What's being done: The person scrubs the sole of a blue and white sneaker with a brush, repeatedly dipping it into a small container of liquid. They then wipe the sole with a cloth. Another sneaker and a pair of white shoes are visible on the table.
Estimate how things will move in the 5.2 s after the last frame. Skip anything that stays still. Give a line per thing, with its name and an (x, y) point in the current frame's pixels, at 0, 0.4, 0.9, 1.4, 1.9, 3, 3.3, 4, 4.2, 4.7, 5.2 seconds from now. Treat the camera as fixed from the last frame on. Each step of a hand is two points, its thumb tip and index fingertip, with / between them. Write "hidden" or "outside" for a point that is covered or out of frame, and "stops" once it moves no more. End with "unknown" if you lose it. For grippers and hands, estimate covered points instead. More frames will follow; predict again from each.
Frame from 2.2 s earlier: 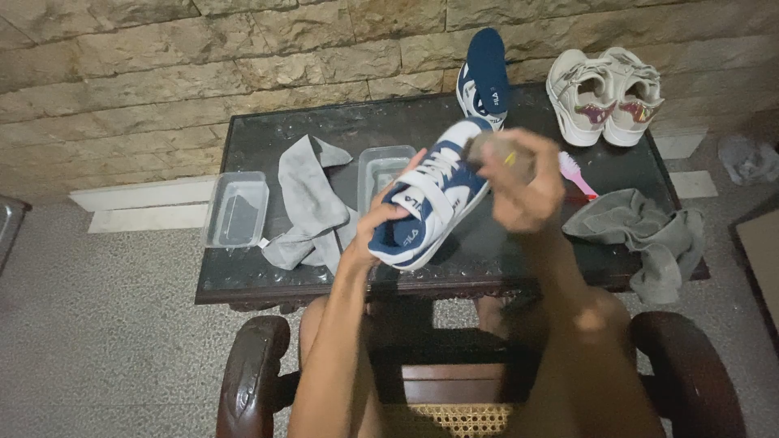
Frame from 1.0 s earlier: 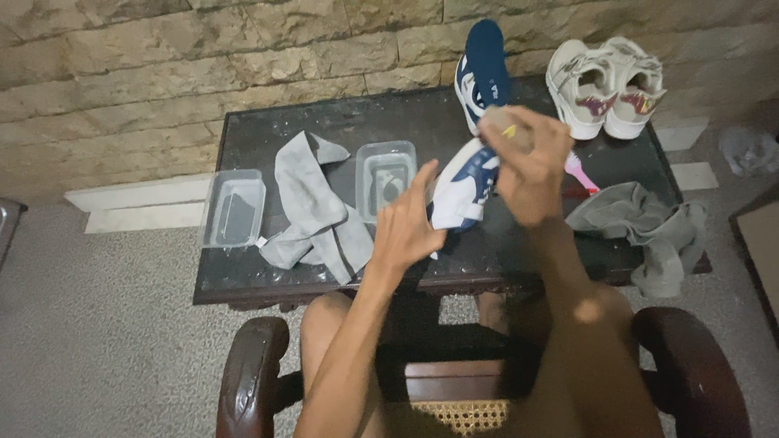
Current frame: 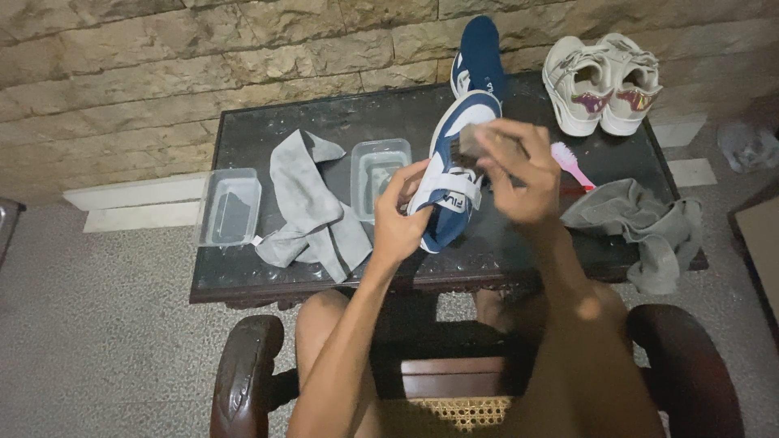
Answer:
blue and white sneaker: (453, 170) (433, 163) (407, 153) (421, 148) (378, 154) (449, 189) (457, 194) (454, 178) (419, 157) (373, 158) (376, 151)
wooden brush with dark bristles: (484, 145) (497, 136) (429, 214) (468, 170) (474, 165) (458, 161) (484, 145) (487, 136) (428, 186) (400, 208) (418, 200)
left hand: (436, 193)/(432, 160) (413, 178)/(403, 144) (389, 165)/(408, 164) (387, 173)/(409, 158) (357, 153)/(348, 144) (439, 184)/(421, 143) (461, 223)/(444, 157) (455, 189)/(433, 142) (411, 174)/(386, 132) (350, 173)/(389, 163) (356, 160)/(393, 161)
right hand: (480, 158)/(478, 133) (496, 149)/(515, 108) (433, 226)/(418, 206) (481, 173)/(478, 135) (462, 181)/(466, 151) (449, 177)/(435, 167) (469, 162)/(460, 146) (484, 144)/(493, 111) (432, 196)/(402, 197) (405, 226)/(384, 242) (423, 209)/(407, 210)

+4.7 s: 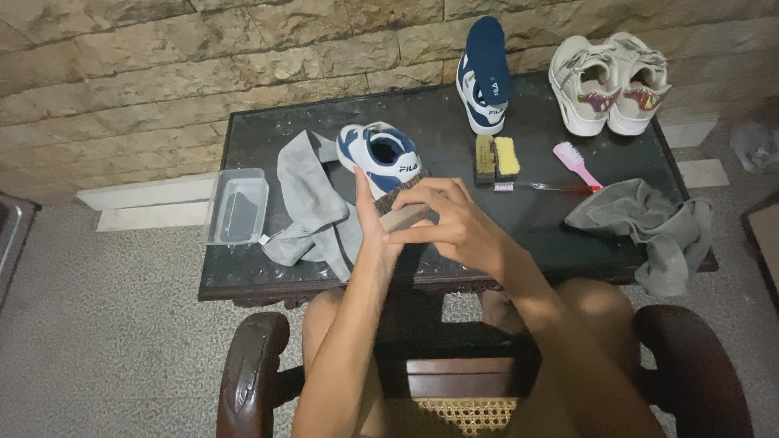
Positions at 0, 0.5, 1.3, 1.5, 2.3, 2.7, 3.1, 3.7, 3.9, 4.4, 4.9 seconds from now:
blue and white sneaker: (380, 158) (383, 151) (436, 177) (449, 191) (466, 161) (433, 157) (392, 160) (354, 144) (374, 156) (394, 161) (415, 169)
wooden brush with dark bristles: (405, 207) (419, 199) (492, 137) (508, 127) (517, 114) (524, 135) (438, 176) (429, 200) (504, 164) (542, 135) (528, 146)
pink handled brush: (577, 167) (577, 167) (577, 167) (577, 167) (577, 167) (577, 167) (577, 167) (577, 167) (577, 167) (577, 167) (559, 161)
left hand: (357, 172)/(395, 163) (363, 160)/(399, 161) (408, 175)/(435, 175) (431, 193)/(439, 171) (464, 200)/(421, 139) (402, 178)/(412, 158) (354, 162)/(396, 140) (400, 158)/(324, 157) (410, 165)/(368, 153) (345, 152)/(396, 139) (400, 152)/(390, 155)
right hand: (410, 225)/(390, 240) (428, 207)/(412, 209) (499, 145)/(524, 106) (517, 135)/(538, 96) (539, 123)/(543, 90) (553, 126)/(563, 103) (451, 167)/(457, 136) (439, 190)/(421, 204) (516, 149)/(502, 160) (542, 138)/(556, 138) (548, 157)/(569, 143)

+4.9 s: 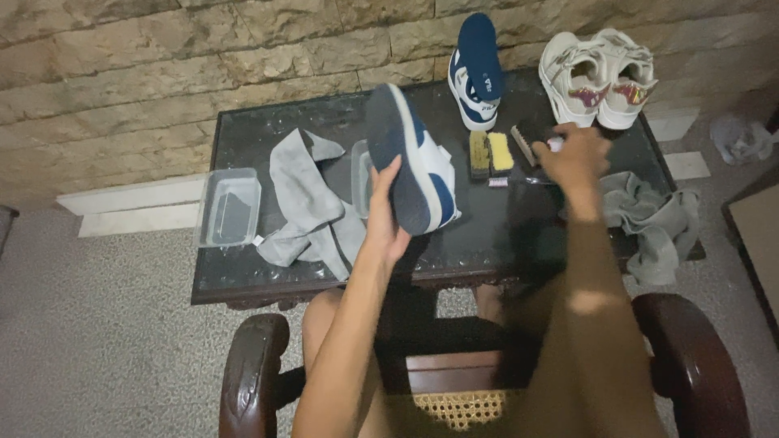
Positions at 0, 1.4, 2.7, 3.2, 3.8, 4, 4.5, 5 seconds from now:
blue and white sneaker: (411, 161) (404, 147) (381, 146) (389, 149) (363, 143) (341, 142) (310, 151) (301, 151)
brush with yellow pad: (500, 152) (500, 152) (489, 151) (499, 142) (476, 115) (421, 128) (345, 183) (338, 188)
dark grey cloth: (648, 223) (524, 225) (445, 216) stops
pink handled brush: (560, 148) (569, 165) stops
left hand: (397, 144)/(384, 148) (407, 141)/(369, 130) (341, 142)/(373, 139) (357, 146)/(376, 145) (340, 138)/(349, 133) (319, 142)/(332, 133) (285, 149)/(281, 137) (279, 156)/(273, 140)
right hand: (540, 147)/(561, 132) (433, 203)/(426, 186) (498, 135)/(487, 133) (498, 162)/(509, 134) (498, 99)/(511, 102) (435, 124)/(447, 111) (368, 182)/(364, 169) (371, 191)/(366, 184)

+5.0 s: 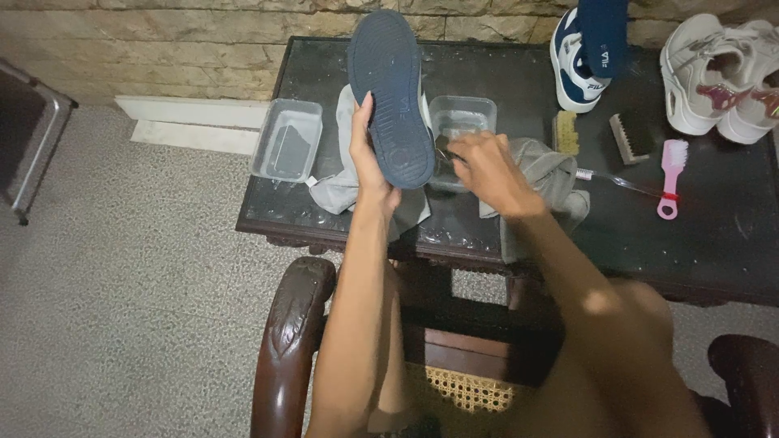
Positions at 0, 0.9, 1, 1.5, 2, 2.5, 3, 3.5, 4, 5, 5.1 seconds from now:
blue and white sneaker: (391, 100) (411, 101) (413, 100) (406, 100) (404, 99) (416, 101) (429, 103) (446, 104) (450, 104) (441, 97) (465, 105)
brush with yellow pad: (449, 150) (496, 126) (498, 140) (571, 68) (571, 67) (506, 104) (523, 187) (529, 188) (530, 185) (569, 96) (587, 102)
left hand: (370, 101)/(362, 82) (390, 96)/(383, 81) (389, 96)/(385, 83) (380, 94)/(391, 88) (377, 101)/(391, 89) (387, 90)/(405, 90) (401, 88)/(418, 86) (424, 95)/(432, 89) (426, 93)/(434, 90) (425, 93)/(431, 94) (458, 99)/(441, 104)
right hand: (451, 161)/(447, 152) (496, 145)/(511, 96) (499, 157)/(504, 111) (547, 95)/(610, 48) (550, 91)/(616, 50) (494, 123)/(527, 75) (535, 179)/(545, 159) (513, 222)/(548, 170) (535, 218)/(537, 150) (526, 138)/(602, 63) (543, 135)/(618, 81)

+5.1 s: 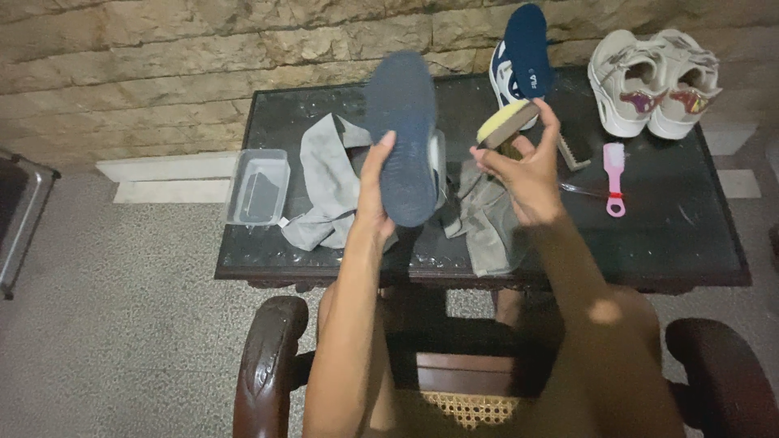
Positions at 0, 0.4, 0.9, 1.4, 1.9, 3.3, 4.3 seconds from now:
blue and white sneaker: (405, 137) (455, 164) (449, 177) (459, 189) (460, 192) (469, 185) (480, 200)
brush with yellow pad: (508, 124) (567, 108) (475, 151) (472, 169) (458, 177) (469, 173) (498, 150)
left hand: (393, 135)/(388, 138) (442, 155)/(451, 148) (404, 137)/(446, 135) (420, 151)/(460, 146) (433, 129)/(482, 140) (446, 131)/(482, 133) (460, 125)/(493, 166)
right hand: (477, 156)/(535, 102) (543, 130)/(610, 98) (453, 193)/(459, 145) (445, 200)/(444, 152) (433, 216)/(445, 157) (444, 200)/(446, 168) (470, 153)/(482, 132)

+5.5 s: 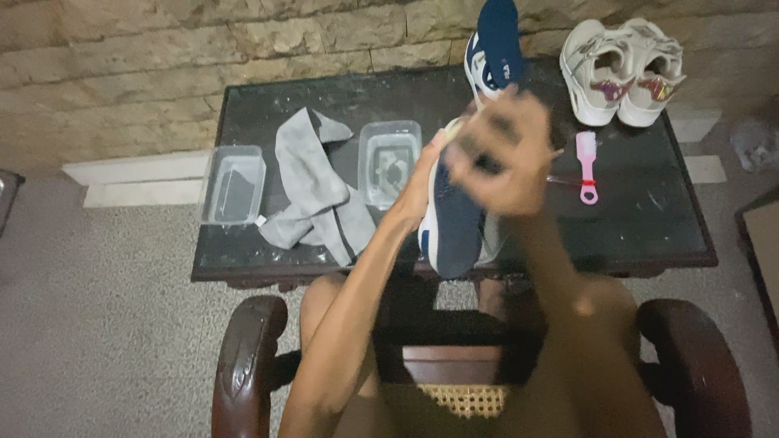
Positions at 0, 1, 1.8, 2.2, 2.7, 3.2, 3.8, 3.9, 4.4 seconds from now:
brush with yellow pad: (477, 136) (473, 150) (457, 137) (451, 158) (463, 141) (485, 122) (487, 123) (457, 145) (482, 134)
left hand: (446, 114)/(473, 143) (450, 115)/(479, 137) (422, 117)/(465, 115) (434, 123)/(468, 146) (440, 119)/(468, 125) (446, 133)/(464, 133) (439, 129)/(466, 132) (433, 122)/(468, 132) (427, 123)/(461, 144)
right hand: (447, 152)/(455, 125) (440, 167)/(451, 140) (434, 162)/(441, 139) (420, 184)/(428, 163) (431, 159)/(439, 138) (461, 118)/(470, 98) (460, 121)/(467, 102) (431, 167)/(435, 149) (456, 136)/(463, 116)

